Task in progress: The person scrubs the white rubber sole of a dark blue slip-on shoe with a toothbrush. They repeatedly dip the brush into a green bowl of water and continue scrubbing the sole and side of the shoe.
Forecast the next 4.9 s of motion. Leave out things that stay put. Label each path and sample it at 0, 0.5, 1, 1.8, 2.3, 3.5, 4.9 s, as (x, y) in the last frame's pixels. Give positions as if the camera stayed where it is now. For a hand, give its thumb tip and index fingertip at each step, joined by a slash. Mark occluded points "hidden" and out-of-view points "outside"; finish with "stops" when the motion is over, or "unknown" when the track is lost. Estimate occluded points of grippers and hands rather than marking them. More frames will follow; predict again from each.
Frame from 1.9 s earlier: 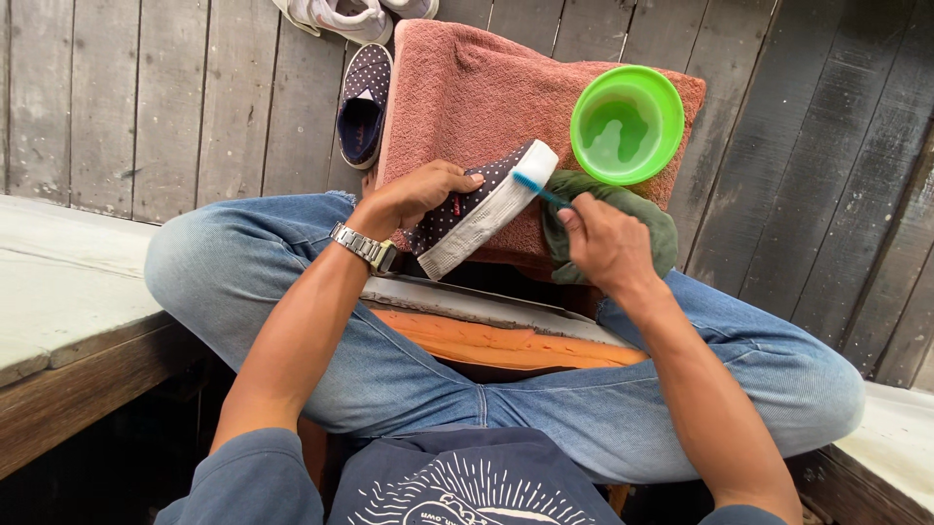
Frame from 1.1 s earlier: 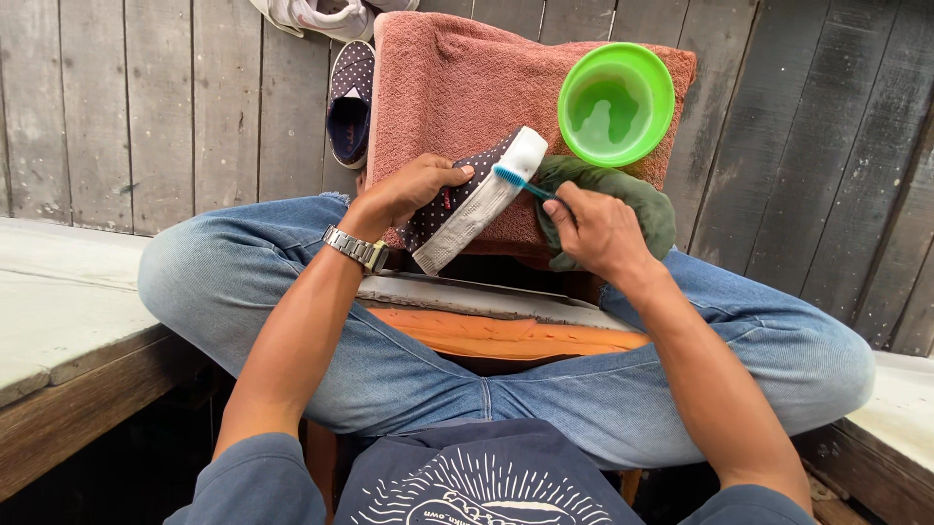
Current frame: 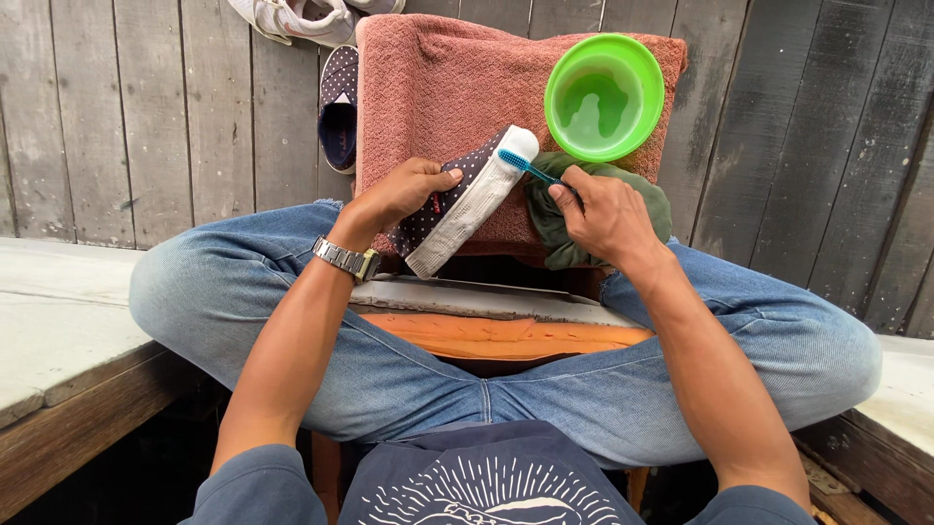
dark blue polka-dot slip-on shoe: (464, 200) (466, 199) (477, 182) (476, 164) (471, 165) (471, 161) (464, 184)
teal toothbrush: (536, 172) (546, 162) (580, 136) (580, 148) (573, 148) (567, 151) (532, 178)
left hand: (458, 178)/(450, 194) (463, 177)/(458, 192) (460, 164)/(455, 182) (445, 153)/(445, 171) (446, 156)/(444, 175) (445, 147)/(450, 163) (458, 151)/(459, 179)
right hand: (556, 184)/(572, 191) (565, 177)/(581, 185) (591, 157)/(606, 168) (592, 165)/(604, 178) (590, 165)/(603, 172) (581, 169)/(595, 175) (549, 195)/(566, 196)

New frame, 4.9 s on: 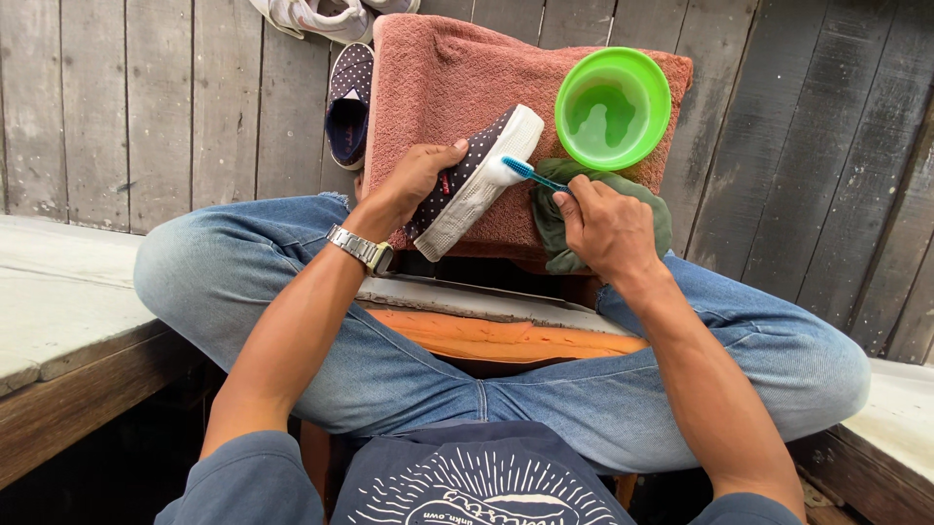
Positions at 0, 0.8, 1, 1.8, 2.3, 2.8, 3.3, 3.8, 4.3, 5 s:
teal toothbrush: (540, 179) (551, 167) (541, 175) (541, 178) (513, 203) (509, 206) (545, 172) (511, 200) (496, 221) (504, 210)
left hand: (470, 148)/(469, 175) (466, 147)/(454, 179) (467, 148)/(456, 179) (470, 148)/(457, 180) (469, 147)/(457, 180) (471, 147)/(463, 178) (456, 130)/(469, 159) (462, 129)/(469, 163) stops
right hand: (556, 197)/(572, 199) (561, 187)/(576, 190) (552, 195)/(569, 197) (550, 195)/(568, 196) (528, 215)/(549, 211) (529, 222)/(547, 220) (557, 192)/(579, 196) (534, 211)/(555, 215) (518, 228)/(539, 232) (522, 231)/(542, 234)

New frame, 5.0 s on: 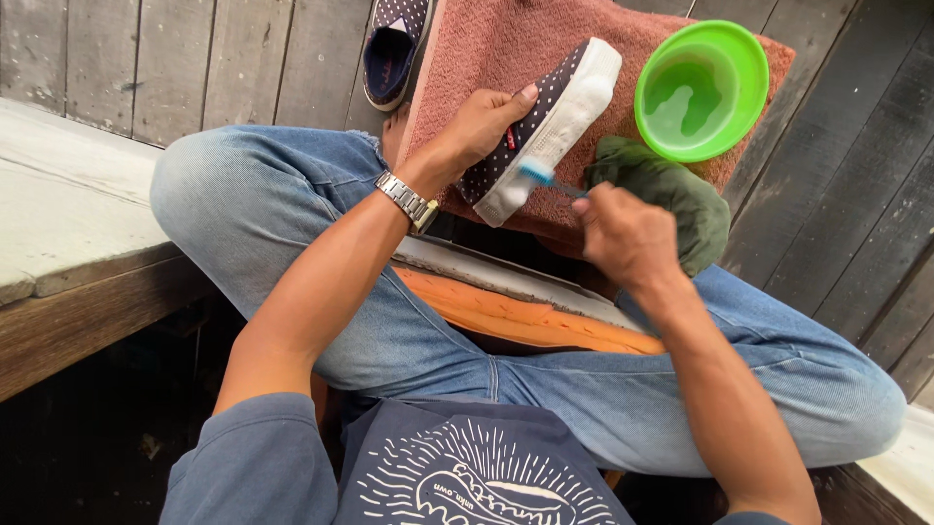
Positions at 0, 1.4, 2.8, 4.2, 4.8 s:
teal toothbrush: (558, 185) (583, 171) (548, 200) (549, 206) (566, 185)
left hand: (534, 94)/(518, 135) (539, 94)/(506, 133) stops
right hand: (573, 212)/(594, 220) (594, 197)/(612, 208) (573, 209)/(595, 221) (569, 222)/(591, 225) (584, 204)/(605, 212)

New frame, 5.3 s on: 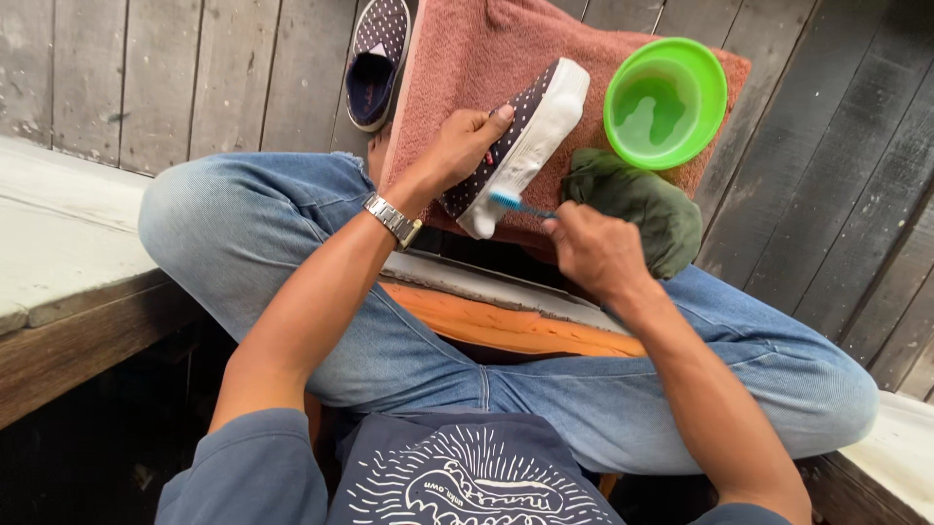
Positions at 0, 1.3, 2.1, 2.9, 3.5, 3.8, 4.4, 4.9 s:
dark blue polka-dot slip-on shoe: (518, 147) (517, 189) (517, 189) (524, 192) (525, 192) (525, 192) (527, 195) (531, 184)
teal toothbrush: (530, 210) (579, 218) (556, 247) (577, 242) (579, 242) (582, 240) (586, 243) (558, 268)
left hand: (508, 117)/(491, 155) (522, 143)/(524, 162) (530, 140)/(531, 154) (542, 128)/(525, 161) (539, 136)/(539, 152) (536, 141)/(537, 154) (544, 136)/(544, 152) (533, 124)/(540, 140)
right hand: (547, 227)/(564, 232) (586, 243)/(574, 269) (575, 266)/(575, 278) (596, 261)/(602, 275) (594, 265)/(602, 261) (594, 267)/(601, 260) (601, 267)/(611, 264) (586, 286)/(599, 277)

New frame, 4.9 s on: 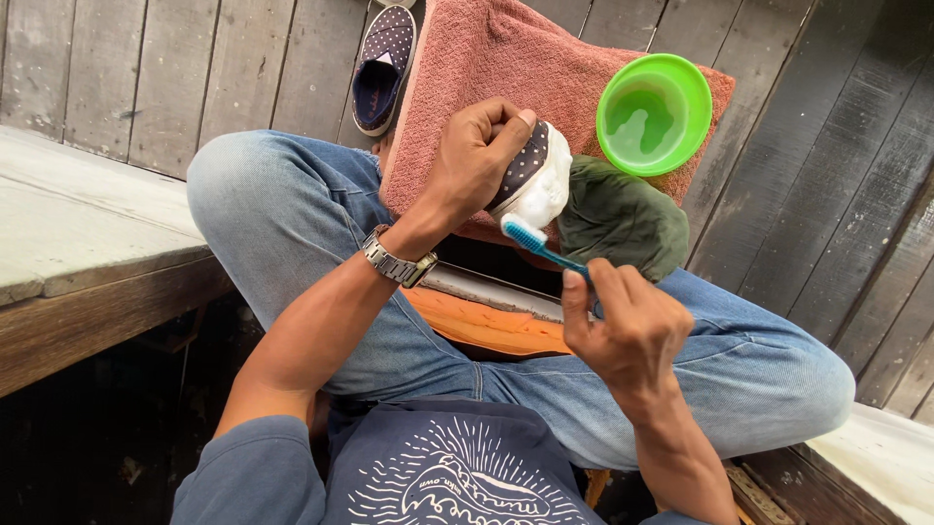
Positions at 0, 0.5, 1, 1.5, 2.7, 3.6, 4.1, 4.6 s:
teal toothbrush: (552, 257) (579, 236) (586, 236) (559, 255) (586, 241) (587, 235) (588, 237) (578, 242)
right hand: (578, 273)/(590, 266) (591, 259)/(604, 256) (595, 267)/(609, 265) (587, 274)/(604, 275) (598, 266)/(613, 259) (609, 250)/(623, 264) (596, 265)/(616, 264) (594, 266)/(612, 264)

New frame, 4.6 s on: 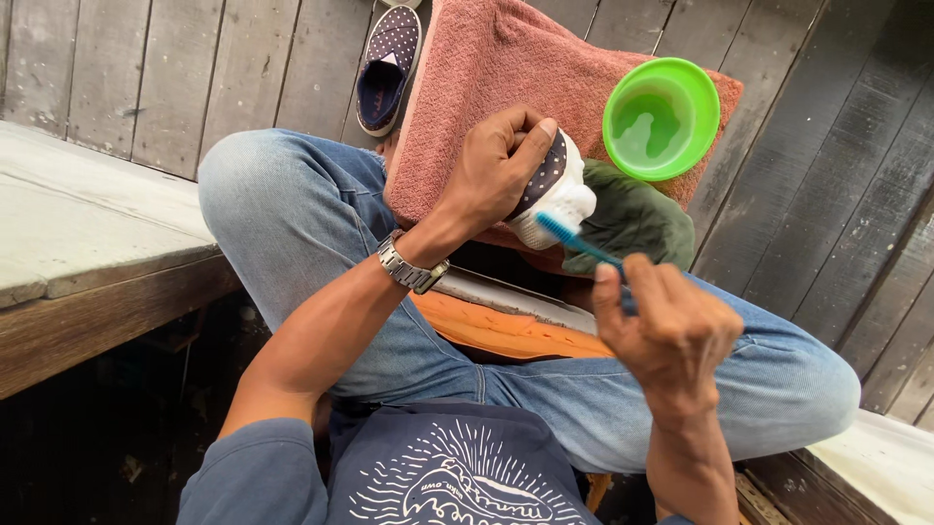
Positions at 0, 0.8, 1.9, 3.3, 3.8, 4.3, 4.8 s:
dark blue polka-dot slip-on shoe: (549, 185) (536, 179) (536, 182) (489, 172) stops
teal toothbrush: (585, 248) (565, 248) (580, 238) (532, 222) (534, 217) (524, 223) (539, 206)
left hand: (551, 127)/(559, 142) (539, 121)/(548, 135) (544, 122)/(550, 136) (482, 120)/(462, 142) (481, 131)/(478, 145) (470, 128)/(467, 145) (466, 129)/(465, 144)
right hand: (602, 273)/(619, 271) (585, 269)/(598, 266) (584, 264)/(599, 271) (538, 242)/(539, 255) (536, 237)/(531, 250) (532, 238)/(534, 248) (550, 221)/(545, 237)

